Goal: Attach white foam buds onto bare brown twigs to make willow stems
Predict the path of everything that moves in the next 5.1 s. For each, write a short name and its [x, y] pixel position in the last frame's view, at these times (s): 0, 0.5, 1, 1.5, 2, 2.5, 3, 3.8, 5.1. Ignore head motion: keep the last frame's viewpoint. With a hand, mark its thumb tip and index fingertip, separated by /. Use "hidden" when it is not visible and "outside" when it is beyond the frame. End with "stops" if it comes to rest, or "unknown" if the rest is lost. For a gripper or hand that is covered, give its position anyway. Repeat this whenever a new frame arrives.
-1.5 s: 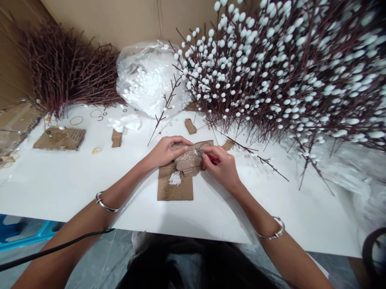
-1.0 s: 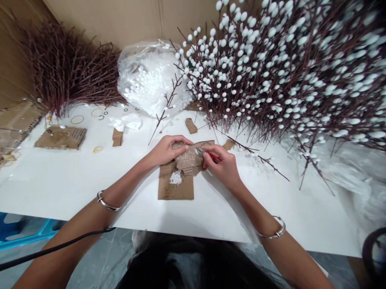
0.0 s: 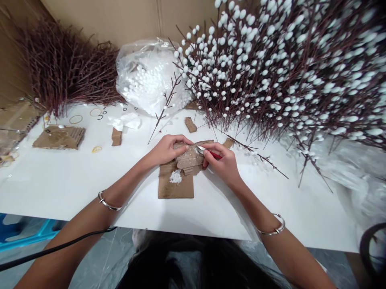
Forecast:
red-handled thread snips: [210, 154] [210, 153] [213, 149] [210, 150] [209, 153] [210, 153] [214, 153] [214, 158] [218, 154]
left hand: [190, 148]/[193, 145] [189, 148]/[193, 146] [189, 151]/[194, 147] [193, 146]/[194, 144] [192, 147]/[192, 148] [191, 143]/[190, 144] [191, 138]/[187, 140] [198, 152]/[195, 153] [195, 144]/[192, 147]

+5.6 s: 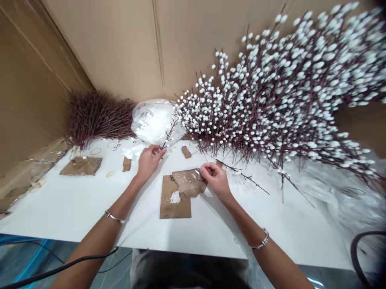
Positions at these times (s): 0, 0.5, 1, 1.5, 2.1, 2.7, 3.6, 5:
brown twig with a few white buds: [170, 132] [174, 118] [217, 60] [214, 80] [215, 83] [217, 83] [235, 40] [211, 30]
left hand: [165, 149]/[162, 150] [169, 134]/[170, 144] [182, 113]/[186, 127] [191, 115]/[194, 132] [192, 117]/[195, 133] [193, 119]/[195, 135] [184, 110]/[188, 130] [175, 100]/[178, 118]
right hand: [201, 167]/[202, 170] [222, 130]/[218, 133] [266, 53]/[258, 62] [253, 60]/[248, 68] [258, 60]/[252, 68] [243, 78]/[249, 67] [248, 72]/[247, 66] [271, 43]/[249, 65]

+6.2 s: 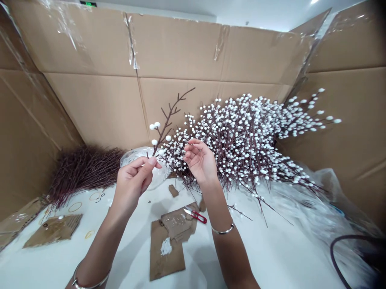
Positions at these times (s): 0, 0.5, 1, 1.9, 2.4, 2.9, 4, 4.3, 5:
brown twig with a few white buds: [166, 124] [157, 132] [149, 173] [139, 173] [142, 175] [143, 176] stops
left hand: [153, 159]/[158, 169] [143, 167]/[147, 177] [143, 196]/[145, 203] [137, 197]/[140, 202] [138, 198]/[141, 204] stops
right hand: [194, 145]/[192, 143] [186, 154]/[184, 155] [191, 178]/[188, 181] [192, 193]/[190, 191] [195, 189]/[192, 184] [198, 185]/[195, 182] [187, 200]/[183, 202] [187, 200]/[184, 202] [191, 193]/[189, 193]

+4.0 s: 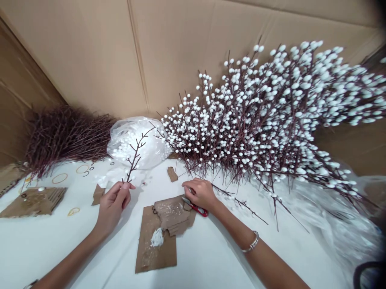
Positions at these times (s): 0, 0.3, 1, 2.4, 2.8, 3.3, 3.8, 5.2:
red-handled thread snips: [197, 208] [197, 208] [197, 208] [197, 208] [197, 208] [197, 208] [194, 203] [190, 200]
brown twig with a few white buds: [135, 157] [135, 155] [137, 157] [146, 164] [145, 165] [147, 177] [145, 183] [140, 183]
left hand: [128, 183]/[132, 190] [128, 183]/[133, 189] [127, 184]/[132, 190] [125, 183]/[127, 187] [125, 183]/[127, 186] [128, 186]/[129, 188] [138, 192]/[141, 190] [157, 206]/[160, 204]
right hand: [187, 188]/[182, 189] [187, 187]/[183, 188] [193, 180]/[190, 179] [170, 170]/[171, 172] [177, 162]/[175, 164] [198, 181]/[202, 193] [190, 204]/[193, 200] [188, 198]/[187, 205]

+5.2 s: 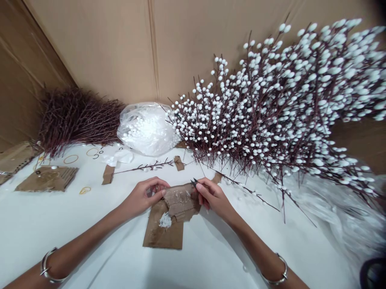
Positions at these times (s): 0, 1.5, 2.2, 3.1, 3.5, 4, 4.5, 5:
red-handled thread snips: [198, 187] [210, 188] [214, 184] [218, 183] [219, 182] [220, 181] [231, 178] [233, 175]
torn cardboard piece with glue specks: [182, 201] [184, 199] [186, 199] [187, 194] [187, 193] [187, 192] [182, 192] [175, 188]
left hand: [166, 190]/[169, 188] [167, 191]/[169, 189] [167, 192]/[169, 191] [168, 193]/[168, 190] [168, 193]/[169, 189] [167, 192]/[168, 188] [162, 189]/[162, 185] [157, 185]/[159, 180]
right hand: [198, 183]/[196, 191] [199, 191]/[207, 189] [201, 189]/[207, 186] [205, 188]/[211, 183] [206, 187]/[211, 182] [207, 186]/[211, 182] [220, 179]/[227, 177] [222, 175]/[222, 172]

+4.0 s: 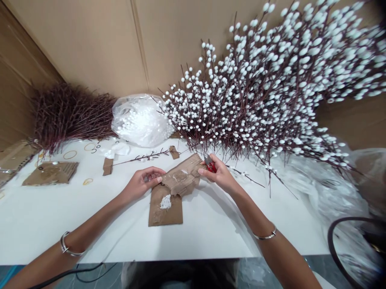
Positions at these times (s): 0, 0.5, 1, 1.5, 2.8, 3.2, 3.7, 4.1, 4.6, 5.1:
red-handled thread snips: [210, 165] [221, 161] [222, 158] [217, 163] [194, 184] [193, 185] [192, 185] [192, 184] [191, 183] [191, 180]
torn cardboard piece with glue specks: [182, 177] [178, 178] [172, 175] [175, 182] [175, 191] stops
left hand: [164, 178]/[164, 175] [159, 175]/[159, 172] [155, 172]/[156, 169] [155, 175]/[157, 173] [159, 183]/[160, 179] [159, 183]/[160, 180] stops
right hand: [199, 169]/[203, 166] [210, 162]/[217, 160] [212, 158]/[213, 157] [207, 161]/[207, 158] [188, 186]/[192, 188] [186, 185]/[191, 188] [186, 184]/[189, 187] [186, 184]/[188, 186] [185, 183]/[187, 184] [185, 179]/[187, 181]

